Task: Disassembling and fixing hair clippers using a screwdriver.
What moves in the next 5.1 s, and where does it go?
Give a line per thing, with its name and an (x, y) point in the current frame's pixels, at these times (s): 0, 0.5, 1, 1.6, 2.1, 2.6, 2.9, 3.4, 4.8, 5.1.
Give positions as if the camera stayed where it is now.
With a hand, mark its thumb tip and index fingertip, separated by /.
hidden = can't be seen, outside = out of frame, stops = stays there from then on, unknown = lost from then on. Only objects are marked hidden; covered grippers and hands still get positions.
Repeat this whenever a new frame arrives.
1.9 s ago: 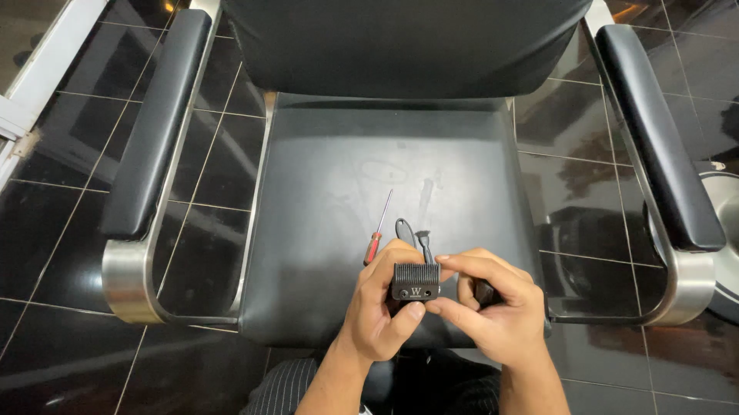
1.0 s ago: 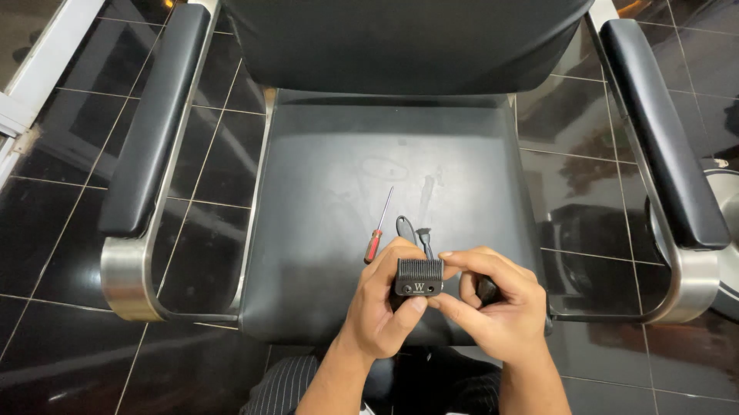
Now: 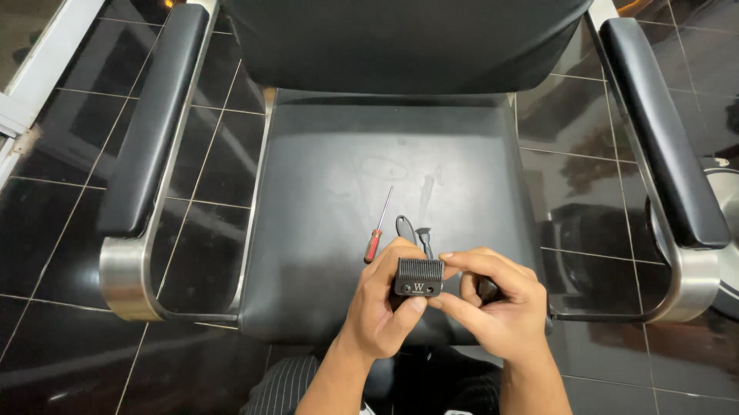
black hair clipper: (417, 282) (416, 283) (417, 283) (416, 286) (417, 284) (417, 286) (415, 286) (415, 287) (425, 297) (425, 295)
left hand: (420, 298)/(424, 273) (431, 300)/(423, 273) (431, 299)/(428, 274) (427, 307)/(425, 280) (429, 306)/(425, 278) (436, 301)/(425, 273) (435, 301)/(426, 277) (435, 301)/(425, 280) (438, 312)/(426, 281) (440, 311)/(427, 285)
right hand: (434, 296)/(446, 255) (434, 295)/(444, 255) (436, 294)/(446, 254) (434, 297)/(444, 256) (437, 291)/(447, 256) (439, 292)/(444, 260) (437, 294)/(441, 261) (437, 293)/(441, 260) (442, 292)/(442, 279) (444, 292)/(444, 285)

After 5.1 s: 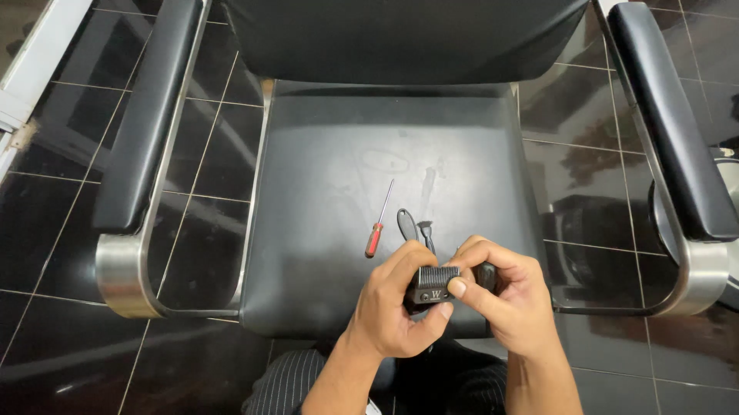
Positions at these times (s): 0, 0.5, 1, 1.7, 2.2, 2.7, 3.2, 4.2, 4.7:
black hair clipper: (431, 288) (423, 289) (422, 268) (485, 280) (490, 291) (482, 293) (458, 248) (456, 259) (444, 259)
black-handled screwdriver: (485, 277) (489, 283) (487, 271) hidden hidden hidden (505, 286) (492, 300) (502, 302)
left hand: (446, 305)/(433, 277) (445, 309)/(441, 276) (446, 274)/(421, 230) (467, 299)/(436, 214) (480, 311)/(456, 224) (467, 308)/(455, 226) (434, 291)/(452, 217) (459, 277)/(456, 219) (446, 275)/(442, 219)
right hand: (450, 285)/(450, 278) (445, 291)/(449, 277) (449, 272)/(450, 238) (523, 258)/(470, 231) (529, 267)/(472, 251) (522, 271)/(461, 251) (434, 283)/(471, 232) (430, 275)/(491, 253) (463, 282)/(479, 247)

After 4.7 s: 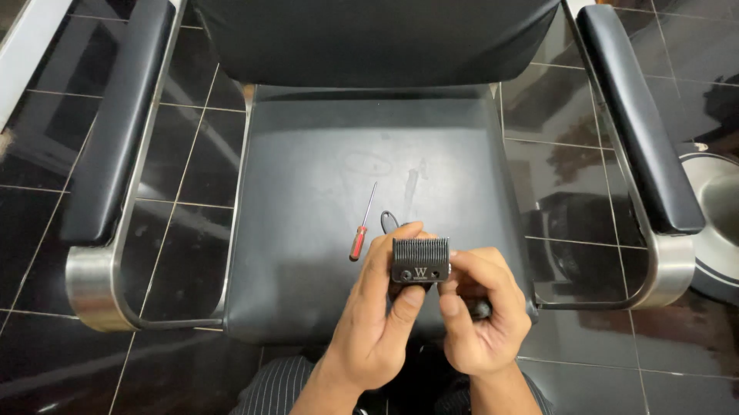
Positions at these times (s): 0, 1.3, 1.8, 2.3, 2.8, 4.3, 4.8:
black hair clipper: (419, 267) (428, 275) (428, 275) (429, 275) (418, 267) (454, 300) (451, 297)
left hand: (421, 284)/(415, 227) (442, 289)/(426, 245) (443, 288)/(427, 247) (443, 289)/(427, 246) (432, 281)/(415, 234) (447, 304)/(428, 233) (445, 305)/(426, 232)
right hand: (440, 290)/(455, 253) (448, 279)/(458, 263) (448, 280)/(457, 264) (450, 282)/(458, 264) (445, 279)/(453, 251) (494, 291)/(431, 259) (488, 297)/(425, 267)

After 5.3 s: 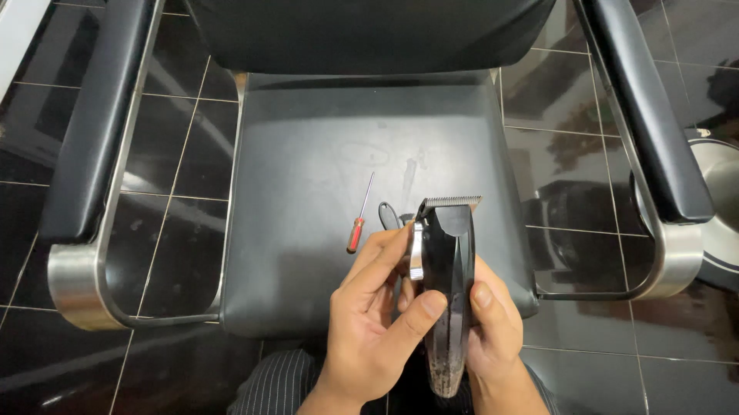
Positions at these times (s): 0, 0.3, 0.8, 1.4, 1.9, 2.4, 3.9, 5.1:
black hair clipper: (447, 293) (448, 293) (449, 292) (448, 279) (421, 253) (436, 268) (435, 271) (392, 248)
left hand: (440, 297)/(422, 225) (441, 295)/(413, 215) (442, 296)/(414, 214) (431, 281)/(403, 215) (437, 279)/(415, 224) (436, 290)/(428, 226) (432, 296)/(429, 231) (402, 269)/(390, 231)
right hand: (487, 289)/(421, 261) (482, 286)/(464, 200) (488, 281)/(466, 199) (476, 284)/(473, 193) (396, 269)/(489, 219) (391, 276)/(479, 229) (389, 272)/(447, 240) (421, 271)/(422, 265)

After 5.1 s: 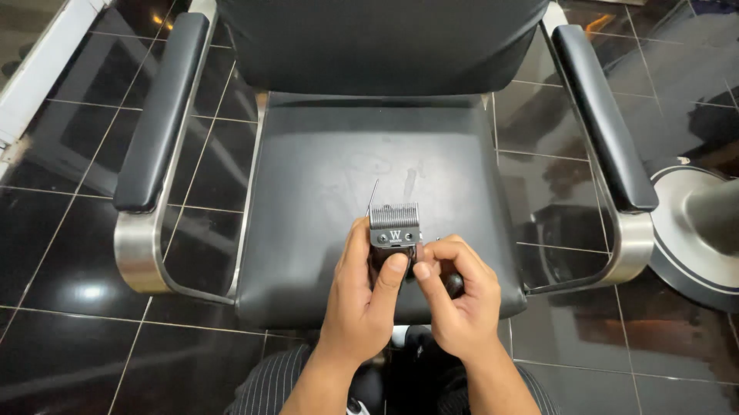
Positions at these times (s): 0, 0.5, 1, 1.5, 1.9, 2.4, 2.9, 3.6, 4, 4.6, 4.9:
black hair clipper: (394, 240) (407, 259) (421, 283) (427, 292) (431, 289) (425, 283) (401, 269) (391, 268) (386, 270) (384, 269) (383, 285)
black-handled screwdriver: (453, 284) (464, 294) (475, 305) (479, 311) (482, 310) (475, 303) (447, 293) (431, 289) stops
left hand: (402, 255)/(393, 225) (410, 281)/(406, 234) (424, 309)/(421, 248) (432, 317)/(429, 257) (436, 314)/(432, 253) (429, 305)/(426, 251) (406, 284)/(403, 247) (397, 276)/(382, 243) (390, 267)/(382, 238) (388, 265)/(382, 240) (387, 264)/(388, 247)
right hand: (419, 263)/(421, 257) (429, 272)/(431, 273) (440, 288)/(440, 280) (443, 298)/(445, 288) (446, 294)/(447, 285) (440, 291)/(444, 283) (418, 278)/(419, 277) (411, 273)/(408, 273) (412, 272)/(411, 275) (402, 277)/(409, 277) (401, 283)/(412, 279)

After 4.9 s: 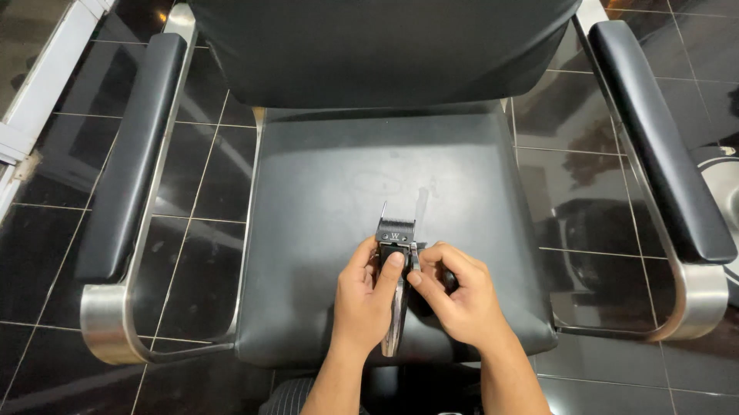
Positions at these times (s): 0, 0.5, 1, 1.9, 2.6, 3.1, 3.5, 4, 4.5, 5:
black hair clipper: (395, 277) (395, 280) (396, 283) (377, 285) (371, 285) (389, 277) (423, 273) (429, 280) (425, 280) (423, 282)
black-handled screwdriver: (448, 279) (453, 276) (467, 273) hidden hidden (496, 250) (511, 273) (501, 273) (492, 274) (480, 273)
left hand: (399, 256)/(400, 239) (403, 261)/(403, 239) (404, 266)/(400, 239) (384, 254)/(380, 241) (374, 251)/(374, 244) (405, 268)/(394, 241) (434, 286)/(426, 254) (442, 293)/(432, 261) (438, 288)/(426, 261) (436, 291)/(424, 264)
right hand: (413, 275)/(424, 271) (419, 269)/(424, 265) (430, 267)/(431, 258) (439, 259)/(441, 252) (444, 255)/(445, 248) (478, 245)/(481, 230) (554, 247)/(546, 247) (541, 254)/(529, 255) (519, 260)/(512, 256) (510, 265)/(491, 249)

